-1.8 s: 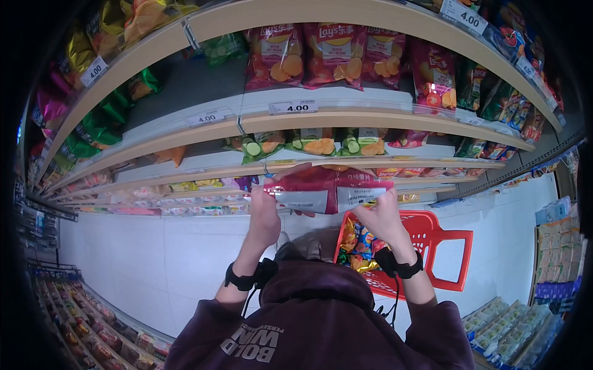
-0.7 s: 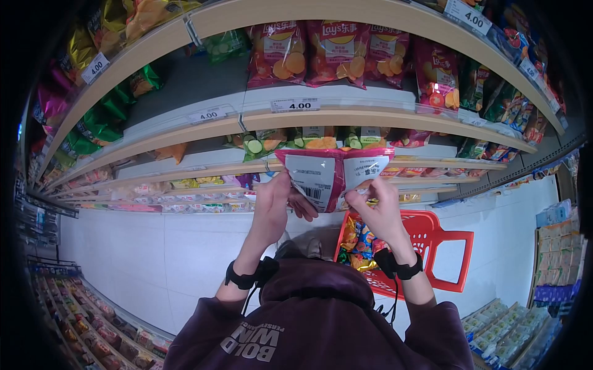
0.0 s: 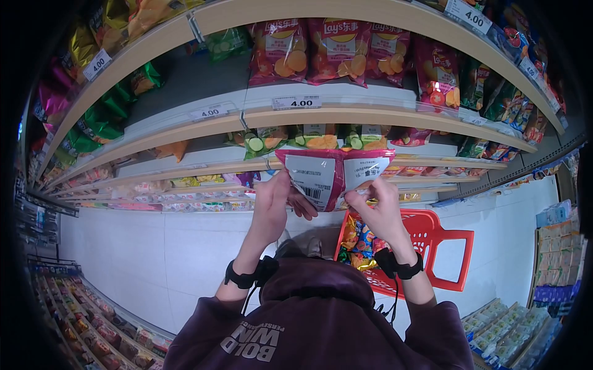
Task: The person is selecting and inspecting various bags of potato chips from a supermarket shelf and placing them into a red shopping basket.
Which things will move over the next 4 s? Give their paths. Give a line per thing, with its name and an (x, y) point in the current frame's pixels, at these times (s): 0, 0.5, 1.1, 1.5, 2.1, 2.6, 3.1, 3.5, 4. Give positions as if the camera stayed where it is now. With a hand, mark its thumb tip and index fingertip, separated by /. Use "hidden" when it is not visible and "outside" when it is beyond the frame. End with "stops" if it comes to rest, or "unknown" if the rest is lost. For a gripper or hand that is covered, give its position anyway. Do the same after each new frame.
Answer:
pink Lay's chip bag: (334, 177) (331, 184) (340, 158) (331, 171) (331, 171) (332, 168) (318, 162) (307, 151) (333, 169)
left hand: (280, 173)/(305, 182) (307, 200)/(314, 170) (323, 212)/(293, 144) (327, 212)/(313, 172) (326, 212)/(310, 175) (325, 209)/(311, 173) (317, 198)/(302, 164) (309, 189)/(297, 162) (311, 185)/(296, 153)
right hand: (348, 194)/(355, 189) (375, 197)/(358, 167) (346, 198)/(364, 149) (341, 204)/(352, 162) (338, 208)/(350, 163) (339, 204)/(349, 161) (333, 195)/(353, 152) (325, 203)/(336, 161) (353, 178)/(342, 165)

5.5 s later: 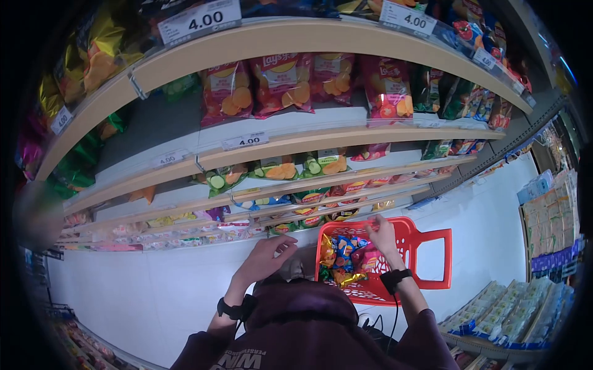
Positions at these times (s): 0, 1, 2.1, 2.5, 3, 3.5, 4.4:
green Lay's chip bag: (426, 90) (431, 81) (291, 208) (310, 213) (303, 214) (303, 216) (295, 208)
left hand: (295, 248)/(295, 243) (296, 254)/(296, 249) (290, 240)/(282, 216) (299, 243)/(292, 220) (289, 237)/(285, 214) (287, 243)/(282, 216) (285, 237)/(280, 217)
right hand: (366, 225)/(373, 220) (419, 91)/(442, 75) (317, 239)/(339, 201) (314, 244)/(330, 201) (318, 230)/(329, 201) (314, 240)/(325, 205) (310, 237)/(324, 205)

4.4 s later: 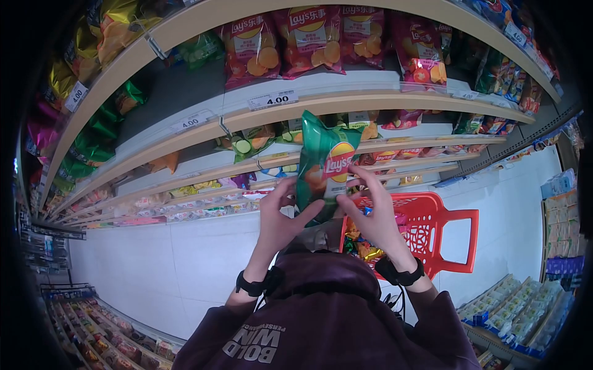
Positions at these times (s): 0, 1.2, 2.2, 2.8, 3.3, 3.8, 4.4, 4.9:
green Lay's chip bag: (326, 169) (336, 171) (328, 200) (338, 198) (352, 192) (387, 251) stops
left hand: (313, 201)/(310, 179) (318, 206)/(308, 179) (298, 185)/(303, 172) (310, 207)/(308, 185) (319, 201)/(314, 179) (317, 198)/(318, 193) (259, 293)/(254, 292) (275, 245)/(273, 245)
right hand: (341, 201)/(356, 167) (344, 205)/(354, 172) (354, 191)/(346, 182) (348, 209)/(347, 184) (351, 208)/(364, 171) (390, 227)/(402, 210) (468, 263)/(480, 255) (452, 272)/(461, 272)

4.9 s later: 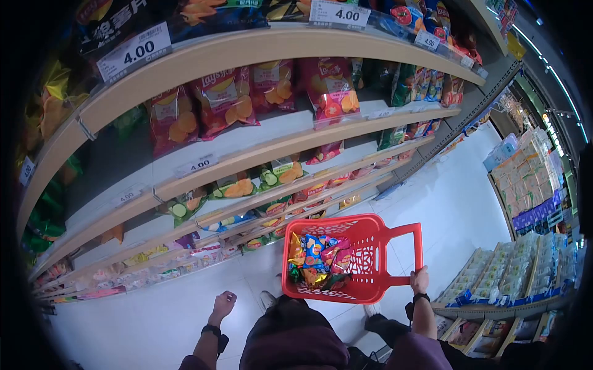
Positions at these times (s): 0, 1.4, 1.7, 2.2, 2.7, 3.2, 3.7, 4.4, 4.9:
red shopping basket: (335, 259) (360, 261) (362, 254) (365, 248) (364, 256) (357, 257) (357, 257) (381, 250) (389, 246)
left hand: (233, 296)/(232, 297) (285, 348)/(282, 352) (294, 352)/(291, 354) (281, 327)/(278, 328) (256, 332)/(254, 335) (232, 299)/(232, 301) (237, 314)/(238, 315) (262, 320)/(261, 322) (304, 315)/(297, 317)
right hand: (413, 273)/(422, 271) (423, 245)/(428, 244) (427, 230)/(433, 229) (429, 218)/(436, 217) (421, 240)/(436, 229) (371, 297)/(377, 294) (434, 278)/(440, 276) (452, 243)/(465, 229) (451, 228)/(454, 231)

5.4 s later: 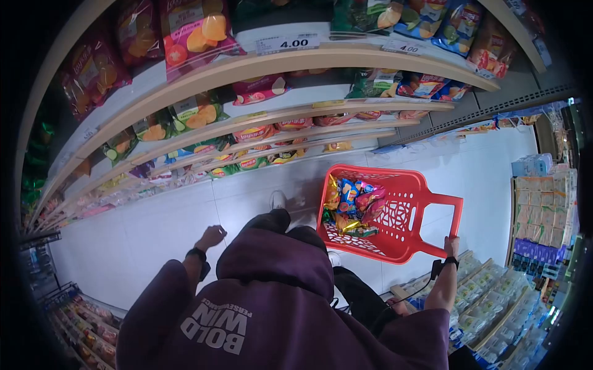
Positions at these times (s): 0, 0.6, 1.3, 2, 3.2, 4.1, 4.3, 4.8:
blue Lay's lime chip bag: (422, 16) (422, 16) (422, 16) (422, 16) (426, 13) (370, 139) (347, 142) (346, 168)
red shopping basket: (373, 213) (379, 200) (372, 181) (379, 183) stops
left hand: (226, 233)/(222, 234) (251, 232)/(249, 234) (245, 234)/(243, 236) (263, 233)/(261, 237) (271, 248)/(268, 249) (297, 177)/(300, 172) (354, 178)/(335, 149) (346, 202)/(325, 168)
right hand: (445, 235)/(454, 235) (456, 213)/(462, 213) (448, 172)/(457, 172) (444, 170)/(456, 159) (425, 14)/(427, 22) (379, 149)/(380, 122) (356, 154)/(360, 131) (356, 130)/(354, 117)

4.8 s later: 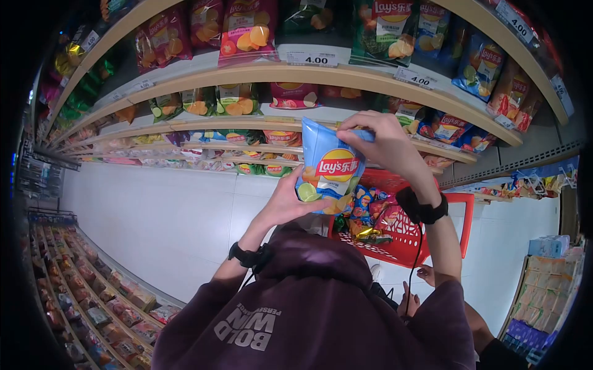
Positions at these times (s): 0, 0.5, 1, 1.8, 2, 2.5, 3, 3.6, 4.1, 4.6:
blue Lay's lime chip bag: (333, 169) (330, 161) (329, 147) (330, 165) (328, 160) (325, 155) (327, 151) (327, 153) (325, 156) (321, 156)
left hand: (329, 205)/(321, 171) (312, 200)/(307, 176) (286, 177)/(285, 161) (282, 185)/(284, 176) (280, 182)/(280, 172) (274, 177)/(270, 168) (273, 173)/(275, 168) (277, 175)/(278, 171) (277, 173)/(274, 174) (262, 170)/(266, 170)
right hand: (346, 137)/(348, 126) (348, 119)/(350, 118) (355, 118)/(356, 119) (344, 129)/(345, 135) (346, 125)/(346, 132) (345, 120)/(346, 126) (351, 116)/(351, 123) (353, 118)/(353, 124) (352, 122)/(350, 128) (351, 123)/(349, 127)

